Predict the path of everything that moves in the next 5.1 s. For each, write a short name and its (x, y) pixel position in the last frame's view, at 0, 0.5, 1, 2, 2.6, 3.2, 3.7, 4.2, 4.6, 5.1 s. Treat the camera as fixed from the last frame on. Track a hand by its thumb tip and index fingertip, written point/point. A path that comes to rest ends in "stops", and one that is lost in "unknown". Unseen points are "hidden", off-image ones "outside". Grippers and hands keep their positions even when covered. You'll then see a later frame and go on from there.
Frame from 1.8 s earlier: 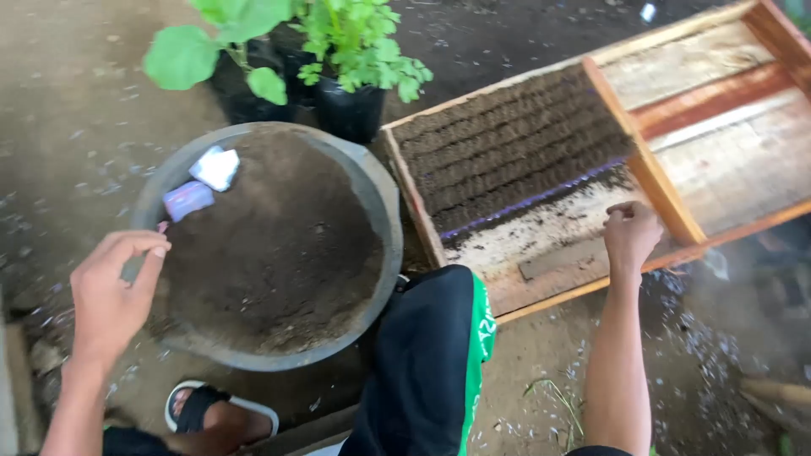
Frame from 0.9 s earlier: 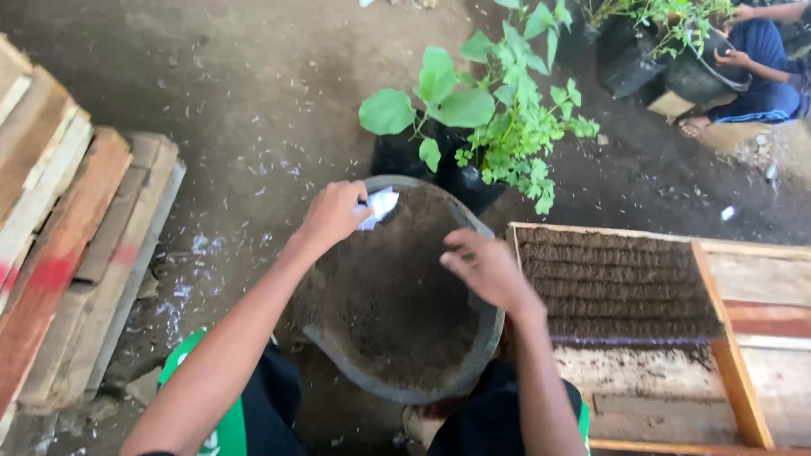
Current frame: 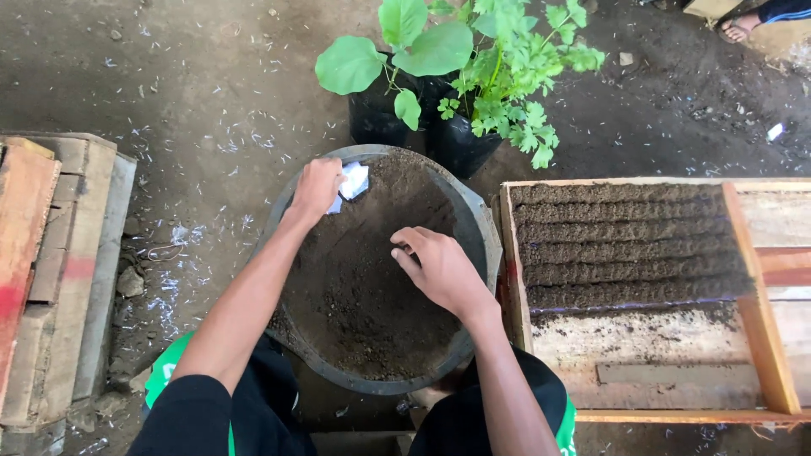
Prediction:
small translucent purple plastic bag: hidden (354, 186) (378, 232) hidden hidden (395, 278) (396, 240) (408, 233) (388, 255) (397, 230)
small translucent purple plastic bag: hidden hidden (384, 228) (299, 235) stops
left hand: (344, 179)/(337, 181) (347, 182)/(340, 189) (362, 220)/(340, 236) (22, 172)/(28, 176) (323, 137)/(313, 187) (392, 257)/(373, 253) (403, 225)/(377, 240) (407, 232)/(396, 228) (396, 231)/(386, 241) (396, 233)/(388, 242)
right hand: (401, 250)/(393, 245) (414, 237)/(410, 231) (372, 245)/(378, 234) (341, 258)/(341, 233) (343, 277)/(336, 255) (400, 264)/(398, 264) (406, 229)/(410, 259) (412, 231)/(409, 231) (388, 248)/(395, 243) (406, 244)/(409, 245)

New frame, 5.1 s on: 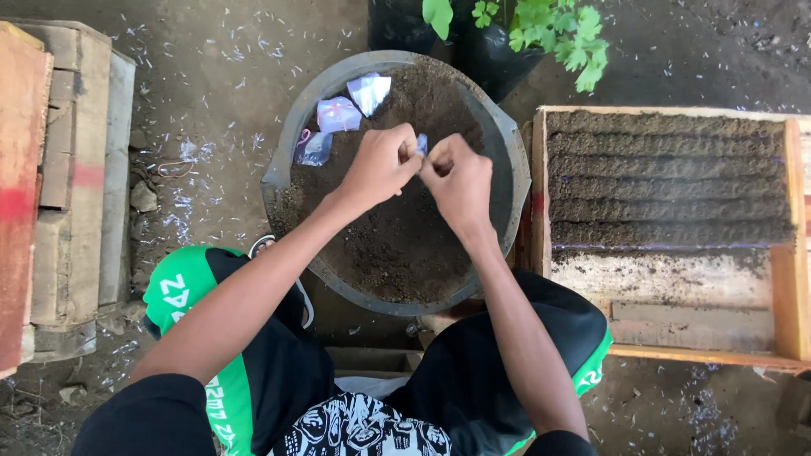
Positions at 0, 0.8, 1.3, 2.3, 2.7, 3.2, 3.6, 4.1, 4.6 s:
small translucent purple plastic bag: (422, 146) (418, 146) (417, 149) (407, 159) (378, 155) (384, 168) (394, 190) (397, 195) (388, 191)
left hand: (420, 150)/(411, 160) (415, 154)/(412, 161) (403, 152)/(399, 155) (403, 153)/(398, 162) (368, 145)/(361, 154) (370, 154)/(364, 164) (380, 176)/(376, 185) (389, 183)/(386, 186) (387, 176)/(385, 177)
right hand: (430, 162)/(434, 163) (422, 161)/(427, 159) (419, 165)/(429, 164) (415, 163)/(417, 160) (375, 188)/(389, 169) (367, 237)/(366, 220) (402, 201)/(395, 193) (401, 182)/(396, 174) (402, 188)/(393, 178)

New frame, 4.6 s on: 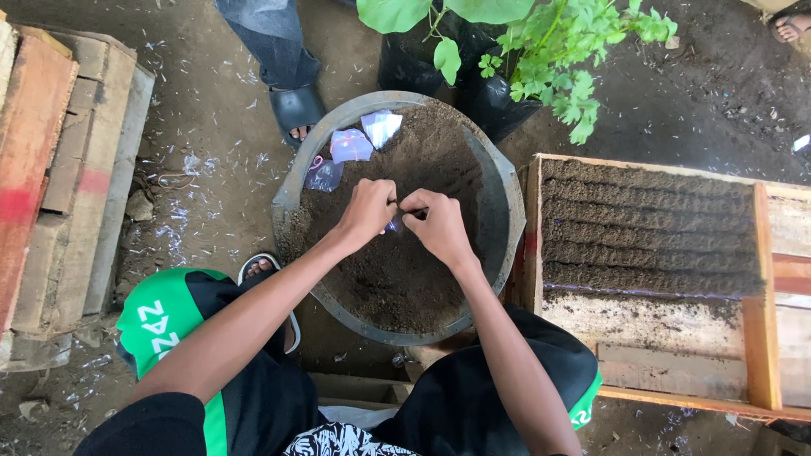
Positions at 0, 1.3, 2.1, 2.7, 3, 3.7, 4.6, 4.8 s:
small translucent purple plastic bag: (393, 220) (403, 210) (398, 206) (400, 203) (403, 204) (405, 214) (401, 210) (399, 208)
left hand: (392, 206)/(390, 207) (411, 220)/(403, 224) (412, 216)/(412, 207) (405, 212)/(406, 205) (408, 211)/(409, 208) (405, 222)/(404, 223) stops
right hand: (407, 219)/(400, 208) (401, 212)/(391, 207) (421, 214)/(405, 204) (404, 227)/(406, 209) (372, 267)/(385, 243) (420, 209)/(416, 204) (420, 217)/(411, 203) (414, 219)/(408, 215)

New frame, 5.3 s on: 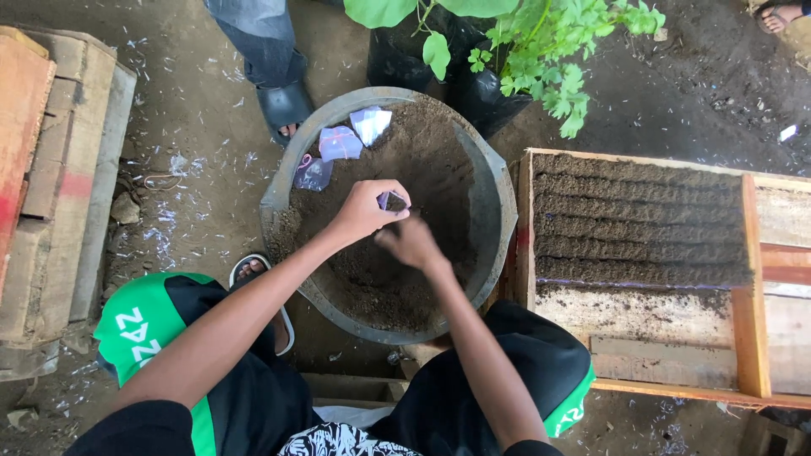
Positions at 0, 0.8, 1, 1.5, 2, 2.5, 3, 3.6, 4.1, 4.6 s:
small translucent purple plastic bag: (392, 201) (388, 213) (388, 213) (396, 221) (396, 231) (394, 222) (386, 204) (385, 215) (392, 221) (390, 229)
left hand: (407, 210)/(408, 199) (391, 226)/(392, 219) (392, 229)/(391, 224) (401, 242)/(396, 237) (404, 252)/(395, 248) (406, 242)/(403, 239) (391, 222)/(400, 209) (384, 223)/(396, 216) (390, 233)/(403, 221) (389, 240)/(400, 232)
right hand: (380, 237)/(386, 218) (407, 216)/(400, 213) (402, 216)/(394, 203) (402, 222)/(389, 206) (401, 224)/(402, 220) (402, 207)/(407, 201) (367, 274)/(375, 254) (397, 217)/(391, 200) (395, 236)/(390, 210) (387, 240)/(387, 228)

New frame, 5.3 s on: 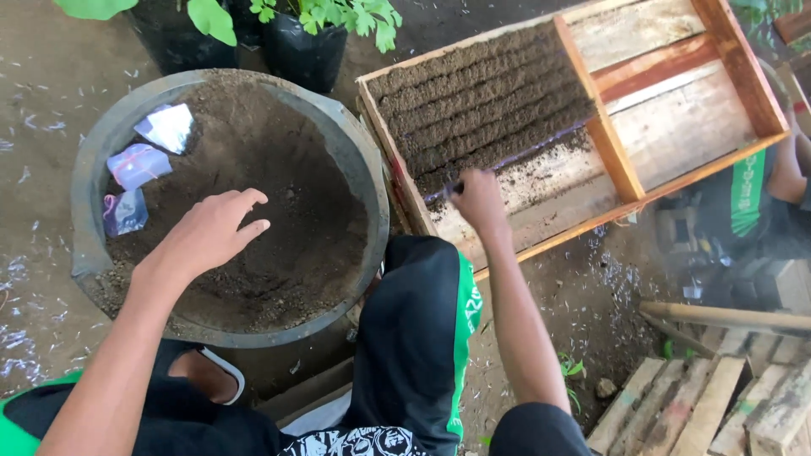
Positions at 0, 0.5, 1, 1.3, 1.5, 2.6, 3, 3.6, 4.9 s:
small translucent purple plastic bag: (454, 190) (435, 200) (433, 209) stops
small translucent purple plastic bag: (125, 213) (125, 213) (125, 213) (132, 211) (137, 210) (226, 201) (220, 207) (231, 201) (235, 188)
left hand: (260, 224)/(262, 202) (270, 235)/(270, 217) (258, 224)/(255, 205) (149, 181)/(148, 162) (142, 208)/(124, 197) (221, 196)/(228, 199) (219, 200)/(229, 207) (236, 202)/(237, 215) (250, 202)/(233, 194)
right hand: (456, 199)/(458, 196) (435, 210)/(438, 207) (452, 202)/(446, 190) (461, 129)/(459, 107) (281, 137)/(268, 130) (233, 196)/(248, 220) (232, 204)/(250, 220) (250, 211)/(257, 214) (262, 192)/(266, 189)

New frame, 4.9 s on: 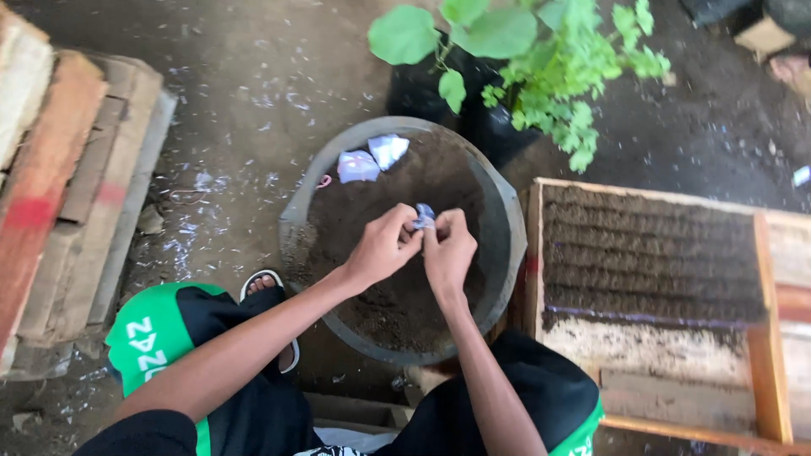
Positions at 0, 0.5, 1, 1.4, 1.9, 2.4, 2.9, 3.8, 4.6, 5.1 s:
small translucent purple plastic bag: (422, 219) (419, 227) (417, 224) (401, 221) (397, 230) (408, 249) (414, 241) (410, 246) (398, 230) (398, 230)
left hand: (422, 234)/(416, 222) (408, 226)/(408, 231) (412, 229)/(409, 239) (393, 216)/(392, 221) (391, 223)/(389, 230) (402, 238)/(399, 250) (405, 237)/(411, 237) (417, 263)/(418, 247) (407, 238)/(408, 230) (408, 241)/(408, 232)
right hand: (435, 231)/(441, 232) (424, 231)/(429, 238) (423, 233)/(429, 235) (418, 228)/(422, 223) (378, 277)/(388, 259) (415, 246)/(414, 238) (424, 245)/(419, 233) (413, 243)/(417, 240) (427, 233)/(428, 222) (387, 284)/(396, 269)

